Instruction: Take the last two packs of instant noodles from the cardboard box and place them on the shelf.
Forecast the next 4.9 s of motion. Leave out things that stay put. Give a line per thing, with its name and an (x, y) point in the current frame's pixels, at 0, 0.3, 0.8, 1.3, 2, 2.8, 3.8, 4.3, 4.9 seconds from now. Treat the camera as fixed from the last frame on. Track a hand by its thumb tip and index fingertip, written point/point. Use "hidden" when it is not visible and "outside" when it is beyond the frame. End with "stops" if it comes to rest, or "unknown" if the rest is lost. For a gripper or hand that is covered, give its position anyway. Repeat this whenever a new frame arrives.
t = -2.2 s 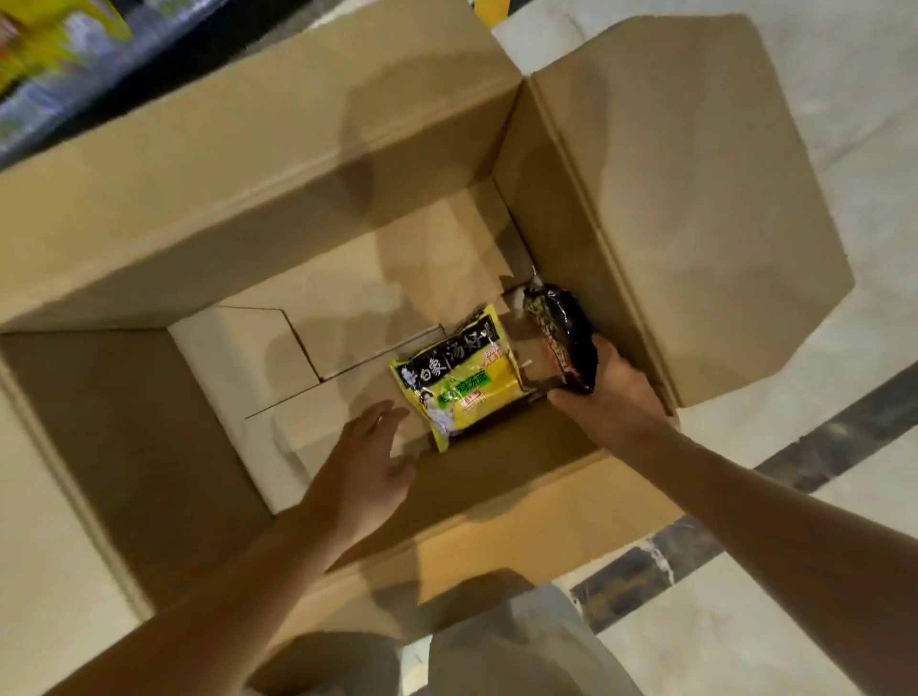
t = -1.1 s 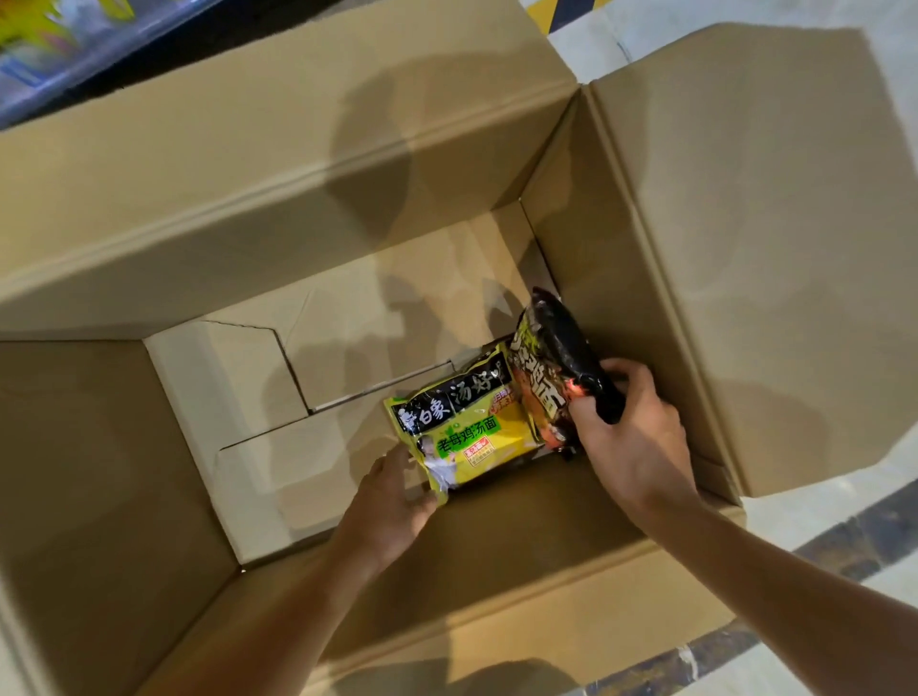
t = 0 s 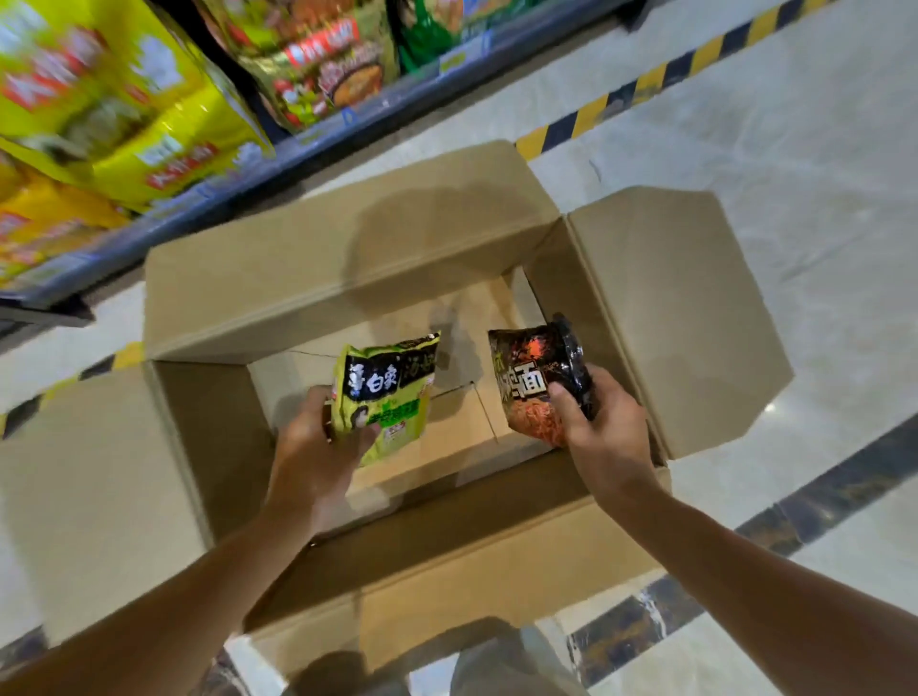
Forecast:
yellow-green instant noodle pack: (384, 395) (9, 449) hidden hidden hidden hidden hidden hidden hidden
black instant noodle pack: (539, 380) (520, 372) hidden hidden hidden hidden hidden hidden hidden
left hand: (372, 425)/(356, 407) outside unknown
right hand: (555, 387)/(559, 369) (616, 394)/(606, 347) unknown

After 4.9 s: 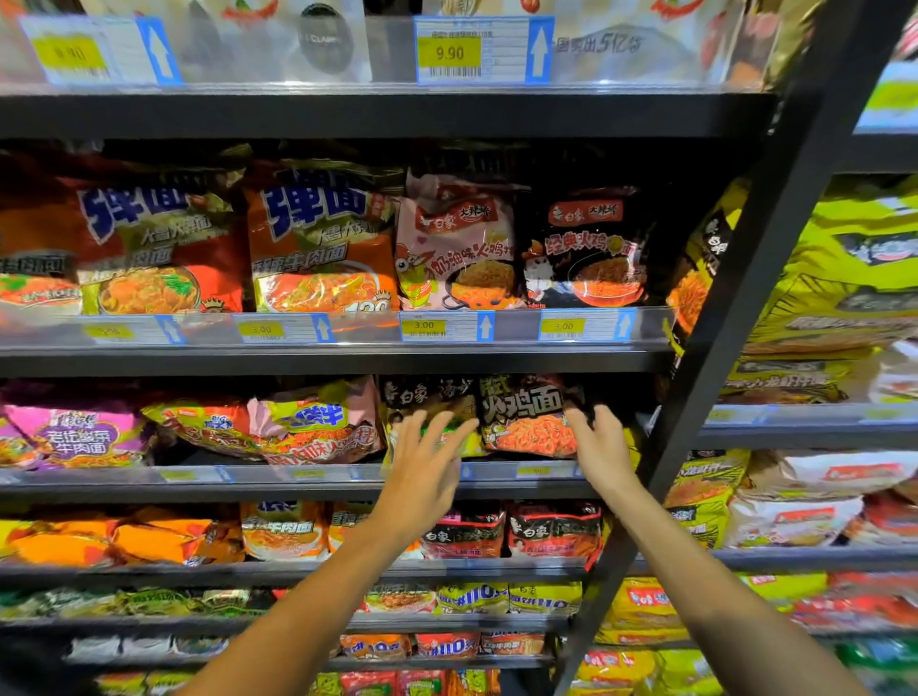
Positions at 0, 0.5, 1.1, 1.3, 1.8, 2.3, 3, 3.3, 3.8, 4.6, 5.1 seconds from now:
left hand: (457, 464)/(470, 427) (469, 485)/(461, 441) (437, 479)/(435, 435) (415, 488)/(405, 440) (412, 471)/(392, 429) (339, 498)/(339, 442) (159, 657)/(213, 544) outside/(134, 680) outside outside/(4, 296) outside
right hand: (571, 413)/(583, 427) (530, 458)/(531, 416) (508, 465)/(511, 427) (510, 467)/(512, 428) (507, 462)/(512, 424) (489, 474)/(503, 423) (397, 628)/(433, 539) outside/(406, 627) (104, 681)/(167, 542) (17, 338)/(105, 297) outside

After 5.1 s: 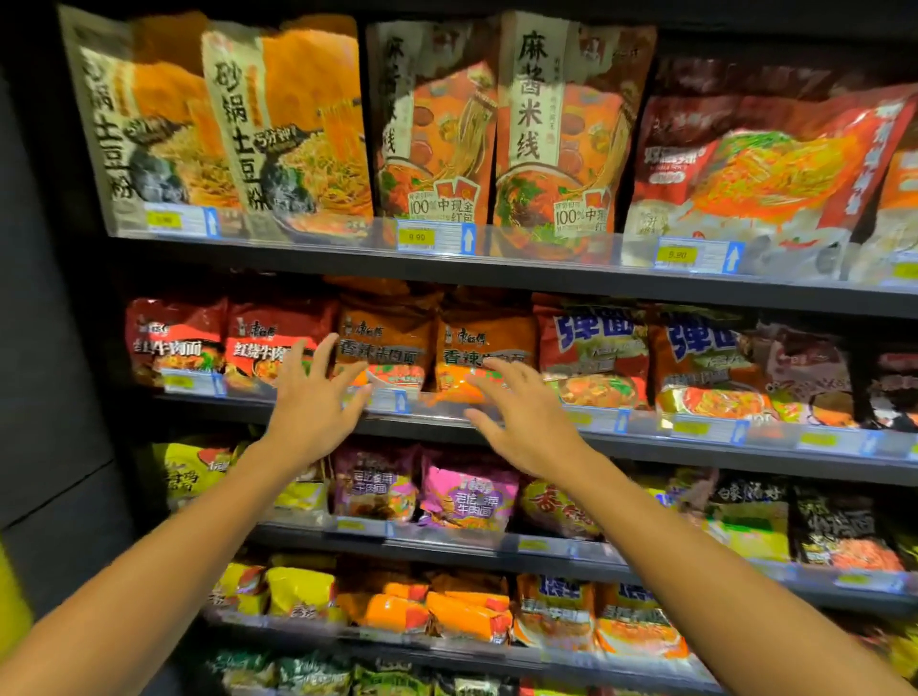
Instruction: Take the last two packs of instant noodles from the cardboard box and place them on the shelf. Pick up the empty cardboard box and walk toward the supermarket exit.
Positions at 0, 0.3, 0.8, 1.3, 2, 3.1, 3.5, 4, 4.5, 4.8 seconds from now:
left hand: (367, 388)/(361, 372) (322, 398)/(317, 367) (381, 392)/(375, 362) (637, 433)/(636, 394) (649, 433)/(647, 398) outside outside outside outside outside
right hand: (471, 409)/(472, 378) (402, 411)/(409, 380) (512, 392)/(513, 357) (722, 430)/(726, 401) (748, 433)/(749, 402) outside unknown

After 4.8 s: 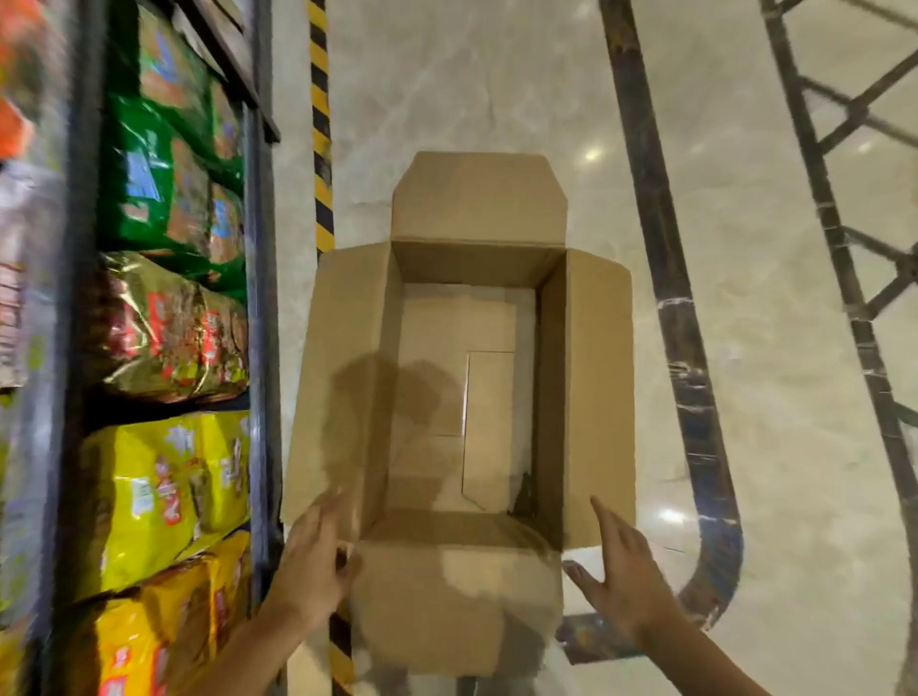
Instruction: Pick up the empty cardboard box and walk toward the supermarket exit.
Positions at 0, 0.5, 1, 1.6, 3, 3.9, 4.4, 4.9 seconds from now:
open cardboard box: (462, 399) (465, 396) (465, 388) (474, 368) hidden outside outside outside
left hand: (360, 548)/(337, 490) (377, 517)/(341, 462) (358, 495)/(341, 447) (254, 542)/(233, 459) unknown
right hand: (560, 545)/(597, 491) (539, 521)/(582, 470) (572, 500)/(592, 449) (714, 544)/(724, 441) unknown

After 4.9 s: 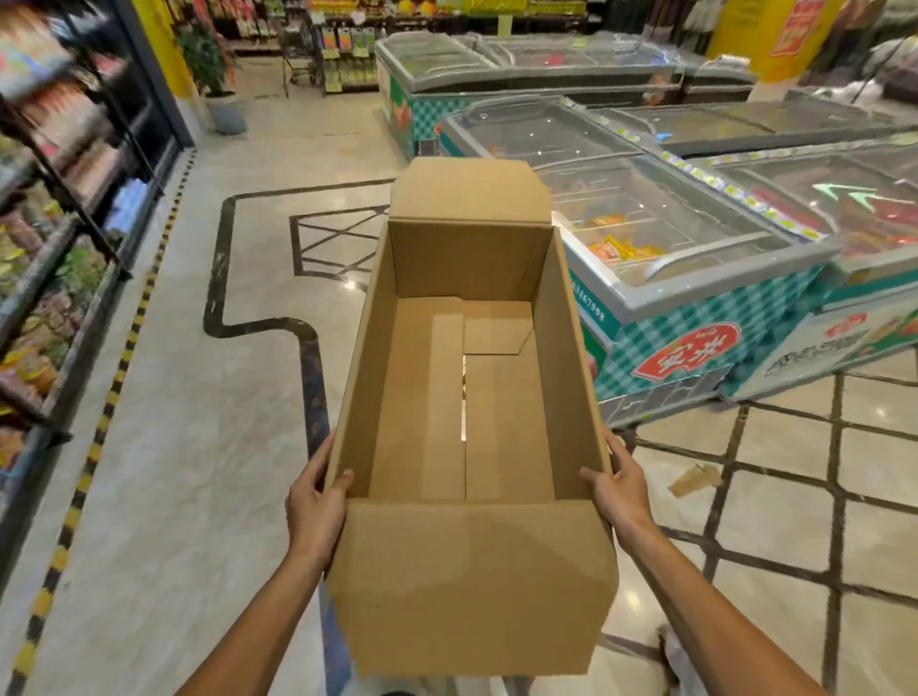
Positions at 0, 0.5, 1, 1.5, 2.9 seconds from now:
open cardboard box: (465, 390) (452, 278) (462, 247) (469, 278) (464, 356)
left hand: (348, 471)/(334, 430) (383, 331)/(370, 313) (417, 282)/(404, 268) (441, 310)/(426, 305) (442, 396)/(431, 384)
right hand: (581, 472)/(593, 422) (536, 322)/(539, 293) (531, 279)/(531, 257) (532, 302)/(527, 287) (515, 382)/(511, 366)

